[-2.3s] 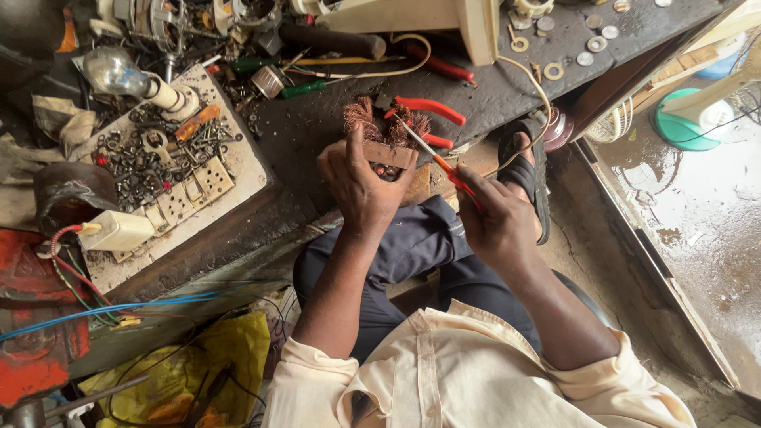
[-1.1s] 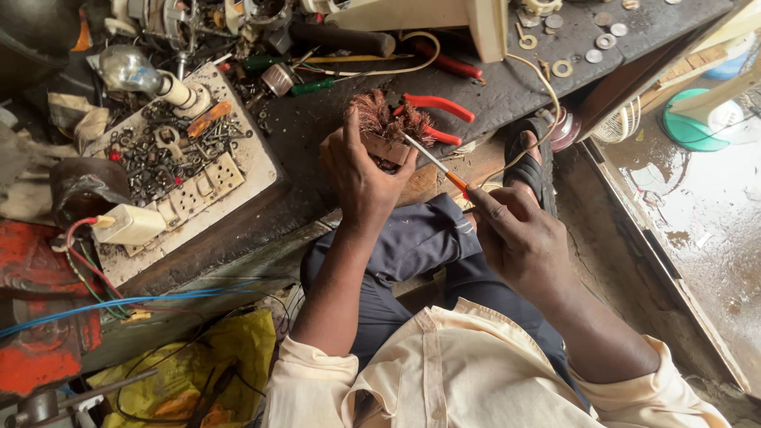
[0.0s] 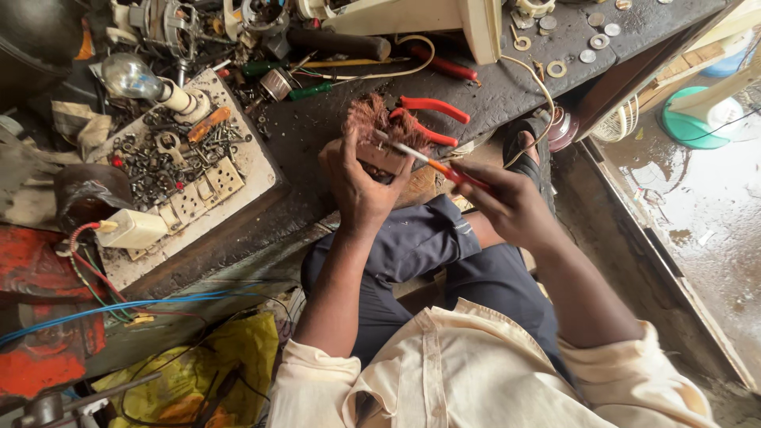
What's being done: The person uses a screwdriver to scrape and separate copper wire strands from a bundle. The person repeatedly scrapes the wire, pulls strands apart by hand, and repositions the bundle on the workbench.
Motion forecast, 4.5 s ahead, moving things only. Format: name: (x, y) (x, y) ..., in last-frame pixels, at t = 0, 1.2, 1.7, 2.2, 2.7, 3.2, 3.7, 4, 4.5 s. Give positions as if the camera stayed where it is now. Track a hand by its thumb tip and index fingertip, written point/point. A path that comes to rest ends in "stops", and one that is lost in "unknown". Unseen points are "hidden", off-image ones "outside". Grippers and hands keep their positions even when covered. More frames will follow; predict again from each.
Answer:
red-handled screwdriver: (435, 165) (473, 178) (475, 174) (463, 189) (448, 185) (434, 195) (448, 174) (440, 163) (430, 184)
copper wire bundle on metal motor core: (383, 140) (398, 137) (397, 136) (394, 134) (391, 132) (379, 140) stops
left hand: (412, 156)/(352, 126) (414, 160)/(375, 125) (416, 161)/(375, 126) (409, 154)/(378, 121) (404, 153)/(374, 118) (400, 157)/(351, 124) (405, 160)/(351, 127) (403, 152)/(351, 124) (398, 155)/(348, 119)
right hand: (463, 188)/(452, 163) (517, 194)/(499, 178) (519, 183)/(504, 171) (496, 217)/(488, 196) (471, 209)/(463, 191) (446, 223)/(447, 198) (476, 201)/(459, 177) (467, 181)/(451, 165) (443, 210)/(440, 188)

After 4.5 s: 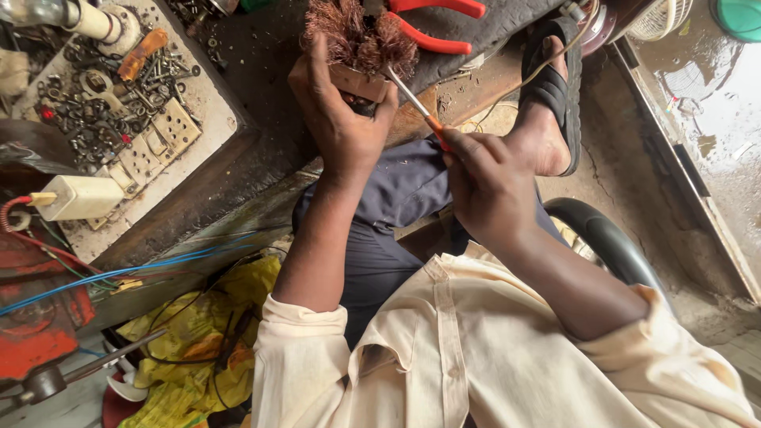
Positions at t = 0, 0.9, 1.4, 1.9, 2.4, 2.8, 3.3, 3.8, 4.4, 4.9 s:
red-handled screwdriver: (433, 124) (429, 97) (430, 103) (399, 124) (398, 83) (394, 113) (376, 112) (404, 153) (469, 155) (523, 156)
copper wire bundle on metal motor core: (359, 59) (351, 65) (353, 61) (348, 53) (351, 57) (358, 62) (357, 73) (365, 104) (342, 99) (338, 62)
left hand: (390, 83)/(316, 38) (387, 80)/(307, 49) (387, 76)/(300, 39) (384, 84)/(295, 36) (399, 86)/(297, 39) (395, 117)/(275, 53) (393, 119)/(278, 55) (392, 131)/(325, 67) (380, 120)/(320, 74) (371, 102)/(298, 23)
right hand: (449, 156)/(445, 130) (450, 129)/(446, 116) (443, 139)/(436, 111) (401, 154)/(398, 123) (403, 114)/(408, 76) (402, 131)/(403, 126) (387, 117)/(387, 141) (411, 117)/(402, 162) outside (491, 165)/(498, 150)

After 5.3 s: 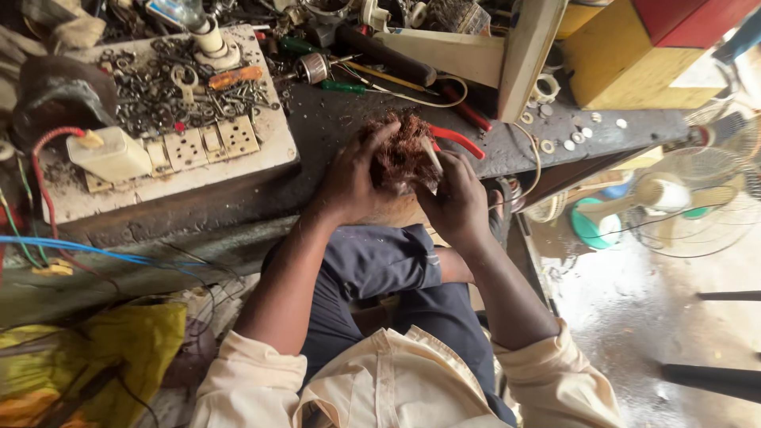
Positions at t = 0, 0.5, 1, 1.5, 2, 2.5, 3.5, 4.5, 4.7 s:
red-handled screwdriver: (435, 166) (409, 162) (412, 151) (451, 180) (456, 161) (508, 188) (449, 188) (435, 175) (467, 178)
copper wire bundle on metal motor core: (398, 152) (400, 146) (403, 146) (412, 146) stops
left hand: (399, 190)/(394, 120) (406, 189)/(398, 123) (409, 190)/(400, 126) (415, 188)/(408, 118) (409, 182)/(383, 120) (413, 182)/(405, 148) (418, 161)/(419, 145) (399, 183)/(400, 175) (406, 185)/(405, 167)
right hand: (415, 184)/(431, 152) (409, 178)/(397, 143) (413, 171)/(405, 147) (441, 180)/(436, 170) (434, 173)/(437, 138) (471, 198)/(486, 168) (421, 179)/(444, 145) (423, 178)/(430, 148) (435, 180)/(460, 152)

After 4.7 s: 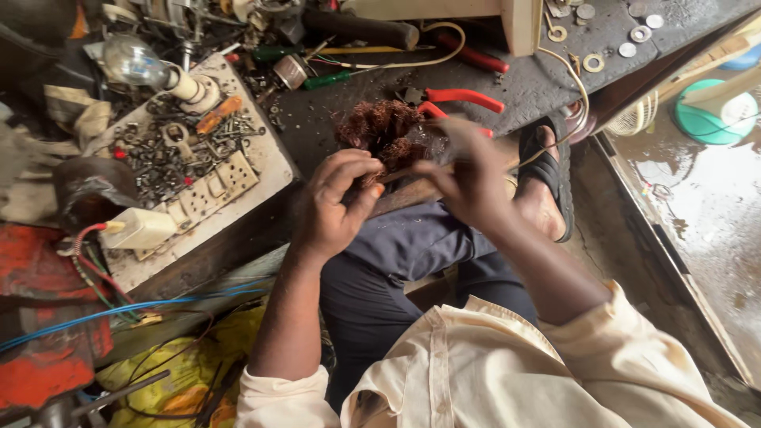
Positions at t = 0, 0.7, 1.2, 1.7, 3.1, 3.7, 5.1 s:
red-handled screwdriver: (458, 155) (526, 248) (452, 266) (456, 153) (508, 211) (473, 280) (435, 187)
left hand: (382, 186)/(376, 166) (398, 153)/(391, 133) (390, 157)/(389, 133) (402, 185)/(393, 125) (416, 174)/(393, 134) (399, 152)/(379, 148) (384, 155)/(369, 155)
right hand: (421, 166)/(442, 126) (507, 267)/(504, 245) (458, 293)/(448, 258) (427, 191)/(433, 144) (488, 218)/(479, 197) (466, 298)/(462, 268) (468, 225)/(441, 191)

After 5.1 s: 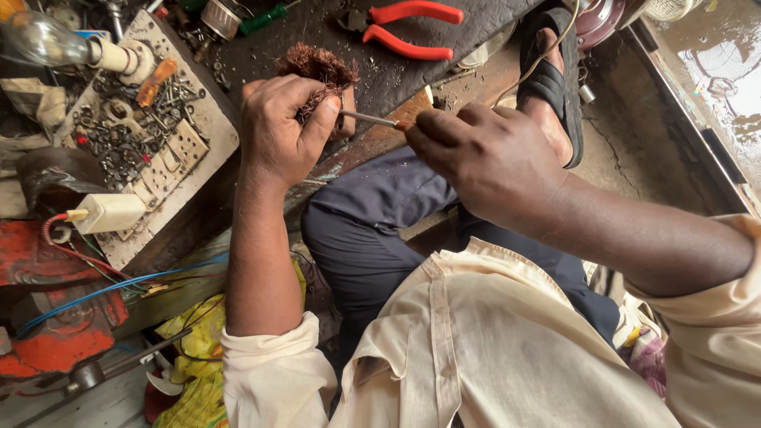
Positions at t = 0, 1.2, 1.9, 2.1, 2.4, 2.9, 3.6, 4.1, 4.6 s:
red-handled screwdriver: (402, 125) (398, 109) (378, 100) (387, 99) (392, 100) (387, 130) (391, 127) (391, 138) (392, 130)
copper wire bundle on metal motor core: (320, 86) (320, 78) (323, 78) (327, 73) (331, 81) (331, 80) (334, 80) (344, 86) (346, 84)
left hand: (336, 97)/(324, 100) (347, 124)/(315, 57) (348, 120)/(323, 65) (351, 121)/(320, 61) (354, 143)/(233, 96) (365, 127)/(238, 95) (329, 75)/outside (341, 77)/(339, 17) (345, 46)/(347, 18)
right hand: (447, 164)/(408, 128) (415, 131)/(401, 109) (393, 124)/(371, 95) (416, 133)/(396, 98) (412, 126)/(400, 91) (390, 145)/(394, 132) (393, 139)/(393, 125) (392, 155)/(400, 151) (387, 130)/(392, 121)

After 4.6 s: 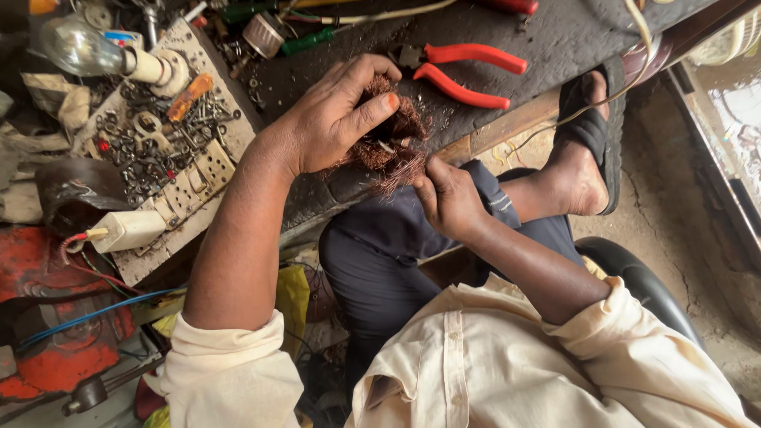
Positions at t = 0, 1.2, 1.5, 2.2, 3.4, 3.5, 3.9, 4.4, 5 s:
red-handled screwdriver: (417, 177) (432, 175) hidden hidden hidden (444, 229) (441, 243) (461, 226) (485, 204)
copper wire bundle on metal motor core: (385, 134) (381, 157) (389, 151) (403, 144) (419, 135) (421, 137) (422, 136) (429, 139) (394, 124)
left hand: (393, 102)/(393, 72) (383, 151)/(396, 84) (370, 140)/(384, 92) (378, 124)/(386, 91) (388, 123)/(390, 107) (383, 126)/(381, 110) (394, 129)/(388, 108) (399, 124)/(403, 107) (373, 121)/(396, 88)
right hand: (414, 177)/(418, 168) (417, 187)/(423, 197) (414, 184)/(420, 195) (426, 176)/(427, 186) (408, 200)/(418, 195) (414, 199)/(429, 203) (424, 215)/(436, 216) (440, 204)/(477, 209) (458, 202)/(471, 173)

